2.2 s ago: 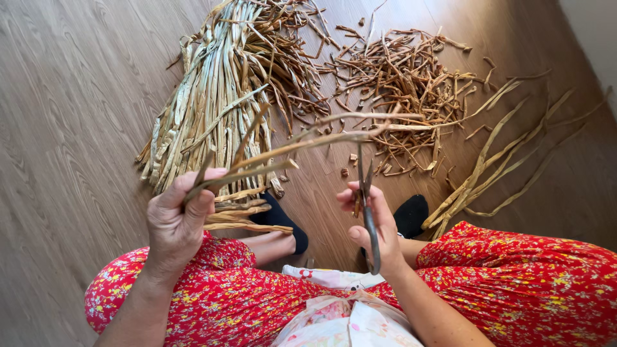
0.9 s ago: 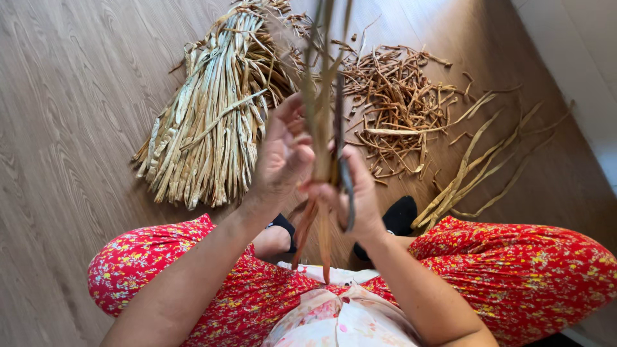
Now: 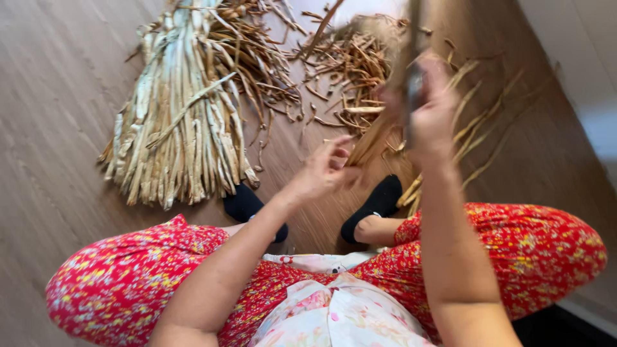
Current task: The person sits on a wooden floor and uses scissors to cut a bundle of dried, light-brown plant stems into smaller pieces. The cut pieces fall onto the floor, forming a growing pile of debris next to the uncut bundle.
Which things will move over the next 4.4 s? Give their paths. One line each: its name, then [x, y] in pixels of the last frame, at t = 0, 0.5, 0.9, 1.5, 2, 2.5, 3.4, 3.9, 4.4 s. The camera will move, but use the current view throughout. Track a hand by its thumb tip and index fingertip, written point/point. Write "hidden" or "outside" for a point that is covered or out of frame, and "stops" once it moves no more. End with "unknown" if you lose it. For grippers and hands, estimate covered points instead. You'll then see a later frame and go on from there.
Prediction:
metal scissors: [414, 72] [497, 138] [460, 153] [415, 91] [318, 138] [312, 140] [311, 153] [352, 128] [359, 123]
small bunch of dried stems: [390, 111] [490, 141] [455, 148] hidden hidden hidden hidden hidden hidden
bunch of long dried stems: hidden hidden hidden hidden hidden [161, 136] [109, 81] [227, 92] [255, 102]
left hand: [351, 168]/[344, 141] [301, 140]/[303, 138] [270, 123]/[269, 122] [151, 91]/[155, 92] [169, 130]/[162, 122] [187, 141]/[164, 132] [78, 43]/[101, 45] [239, 82]/[238, 73] [271, 96]/[274, 93]
right hand: [387, 95]/[408, 63] [488, 133]/[499, 138] [491, 148]/[478, 150] [399, 98]/[409, 90] [312, 155]/[321, 136] [308, 155]/[313, 137] [308, 164]/[312, 142] [347, 139]/[340, 126] [348, 127]/[348, 113]

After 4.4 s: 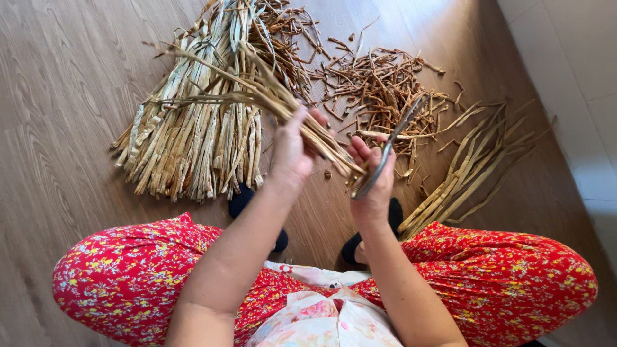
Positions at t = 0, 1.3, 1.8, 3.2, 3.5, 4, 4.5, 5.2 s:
metal scissors: [388, 147] [327, 182] [371, 171] [430, 127] [437, 127] [436, 116] [465, 97] [408, 116]
bunch of long dried stems: [289, 114] [298, 115] [263, 103] [296, 145] [297, 149] [283, 135] [293, 155] [290, 179]
left hand: [306, 110]/[309, 107] [306, 84]/[311, 62] [279, 103]/[299, 79] [311, 157]/[314, 155] [311, 158]/[310, 161] [294, 149]/[301, 129] [303, 165]/[315, 148] [300, 193]/[318, 186]
right hand: [377, 149]/[377, 136] [317, 205]/[322, 178] [364, 200]/[364, 161] [420, 166]/[422, 120] [426, 175]/[429, 118] [428, 144]/[425, 116] [469, 118]/[446, 104] [413, 132]/[396, 124]

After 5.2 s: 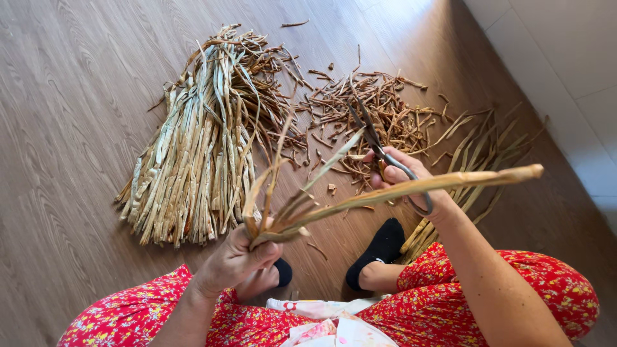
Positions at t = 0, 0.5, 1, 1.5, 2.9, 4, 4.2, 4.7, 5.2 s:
metal scissors: [378, 151] [408, 130] [374, 180] [390, 152] [320, 200] [405, 142] [380, 159] [342, 181] [326, 188]
bunch of long dried stems: [265, 231] [275, 244] [295, 254] [245, 220] [282, 193] [326, 196] [276, 177] [271, 178] [266, 179]
left hand: [275, 246]/[295, 233] [284, 258]/[286, 264] [303, 270]/[307, 270] [254, 239]/[281, 219] [280, 180]/[297, 176] [337, 215]/[348, 209] [282, 173]/[295, 162] [278, 173]/[283, 157] [266, 164]/[273, 154]
right hand: [384, 168]/[369, 159] [400, 158]/[391, 142] [388, 211]/[368, 188] [394, 171]/[381, 166] [311, 239]/[314, 202] [379, 158]/[390, 142] [361, 177]/[371, 156] [330, 214]/[337, 179] [327, 222]/[326, 189]

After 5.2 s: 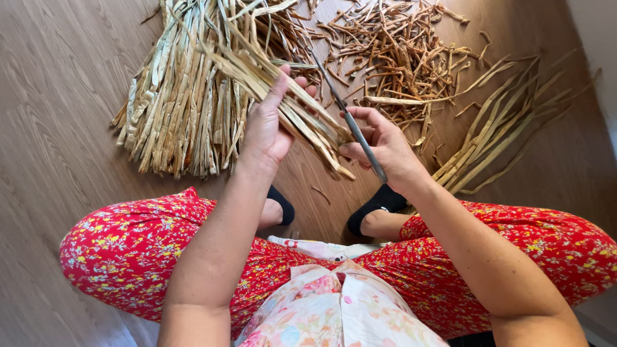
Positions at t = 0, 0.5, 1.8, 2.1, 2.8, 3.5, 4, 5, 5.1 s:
metal scissors: [345, 112] [365, 101] [470, 64] outside [545, 139] [378, 70] [382, 78] [373, 65] [368, 66]
bunch of long dried stems: [280, 99] [263, 101] [399, 12] outside [510, 117] hidden hidden hidden hidden
thick bunch of dried stems: hidden hidden hidden hidden hidden [239, 91] [244, 95] [216, 82] [237, 77]
left hand: [282, 79]/[289, 69] [257, 78]/[262, 70] outside outside [236, 110]/[225, 105] [250, 114]/[229, 105] [263, 101]/[241, 102] [213, 58]/[228, 53] [238, 62]/[253, 57]
right hand: [343, 149]/[345, 114] [355, 136]/[365, 101] [462, 89]/[478, 33] outside [526, 171]/[541, 140] [401, 114]/[394, 60] [405, 119]/[399, 68] [393, 104]/[389, 54] [390, 107]/[382, 60]

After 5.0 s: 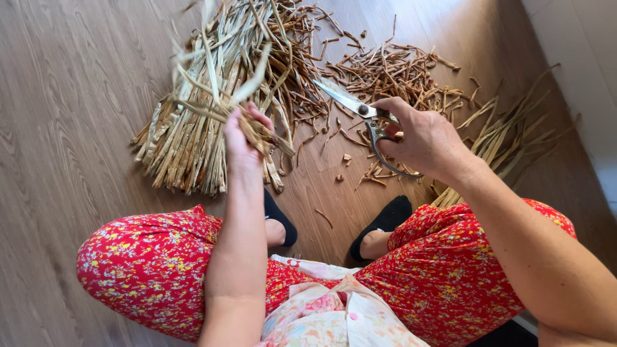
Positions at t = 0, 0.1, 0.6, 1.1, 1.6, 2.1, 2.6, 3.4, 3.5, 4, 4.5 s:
metal scissors: [366, 112] [362, 113] [337, 129] [365, 95] [370, 100] [332, 190] [333, 195] [376, 116] [379, 112] [374, 121] [384, 121]
thick bunch of dried stems: [239, 118] [256, 115] [286, 110] [320, 119] [370, 115] [285, 116] [266, 111] [300, 120] [298, 121] [300, 118] [303, 123]
left hand: [239, 99]/[251, 96] [258, 103]/[271, 100] [297, 106]/[309, 97] [342, 126]/[349, 123] [356, 155]/[370, 148] [266, 72]/[271, 62] [258, 56]/[280, 57] [301, 120]/[328, 126] [300, 120]/[326, 125] [301, 124]/[319, 123] [306, 130]/[321, 127]
right hand: [382, 143]/[379, 105] [379, 145]/[373, 109] [351, 164]/[345, 129] [356, 128]/[370, 101] [376, 134]/[382, 99] [351, 202]/[336, 183] [352, 207]/[340, 186] [375, 148]/[375, 113] [379, 145]/[376, 114] [374, 155]/[375, 119] [379, 149]/[381, 120]

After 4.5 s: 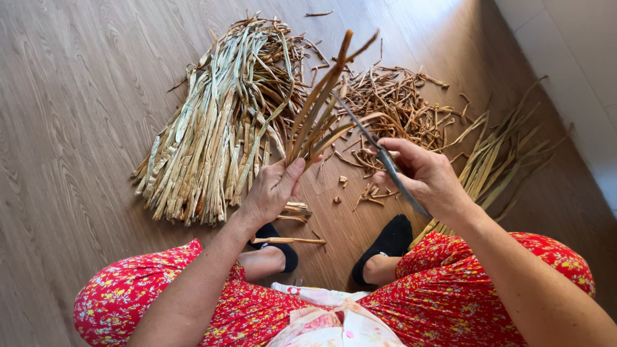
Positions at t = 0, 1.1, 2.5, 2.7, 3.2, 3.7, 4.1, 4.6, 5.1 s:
metal scissors: [379, 149] [402, 123] [351, 171] [354, 153] [463, 91] [389, 117] [374, 129] [377, 114] [351, 130]
thick bunch of dried stems: [299, 154] [261, 143] [310, 127] [317, 121] [395, 146] [293, 132] [246, 120] [260, 116] [275, 124]
left hand: [301, 162]/[317, 156] [261, 136]/[287, 134] [295, 118]/[337, 121] [307, 113]/[342, 106] [378, 200]/[378, 188] [289, 100]/[297, 108] [217, 85]/[228, 96] [266, 97]/[262, 91] [277, 101]/[273, 93]
right hand: [376, 178]/[376, 148] [398, 148]/[390, 130] [336, 206]/[338, 152] [341, 185]/[343, 144] [422, 104]/[431, 73] [374, 138]/[378, 118] [365, 150]/[370, 129] [364, 141]/[375, 114] [345, 164]/[352, 133]

